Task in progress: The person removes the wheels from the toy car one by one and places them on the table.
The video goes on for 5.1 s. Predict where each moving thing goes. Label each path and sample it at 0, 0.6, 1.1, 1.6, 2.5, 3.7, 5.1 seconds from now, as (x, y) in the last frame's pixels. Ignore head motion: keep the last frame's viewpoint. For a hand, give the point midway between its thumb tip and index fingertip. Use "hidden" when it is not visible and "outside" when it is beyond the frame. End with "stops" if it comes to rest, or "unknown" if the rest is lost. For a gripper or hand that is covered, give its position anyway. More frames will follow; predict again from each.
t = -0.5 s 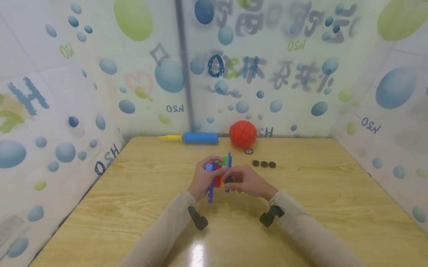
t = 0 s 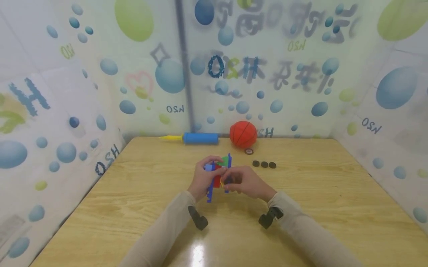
small black toy wheel: (229, 180) (228, 181) (248, 170) (270, 166) (281, 163) (280, 165) hidden
left hand: (221, 164) (217, 164) (219, 163) (217, 166) (214, 164) (213, 164) (207, 160)
right hand: (219, 186) (221, 184) (242, 172) (264, 169) (275, 164) (275, 166) (252, 164)

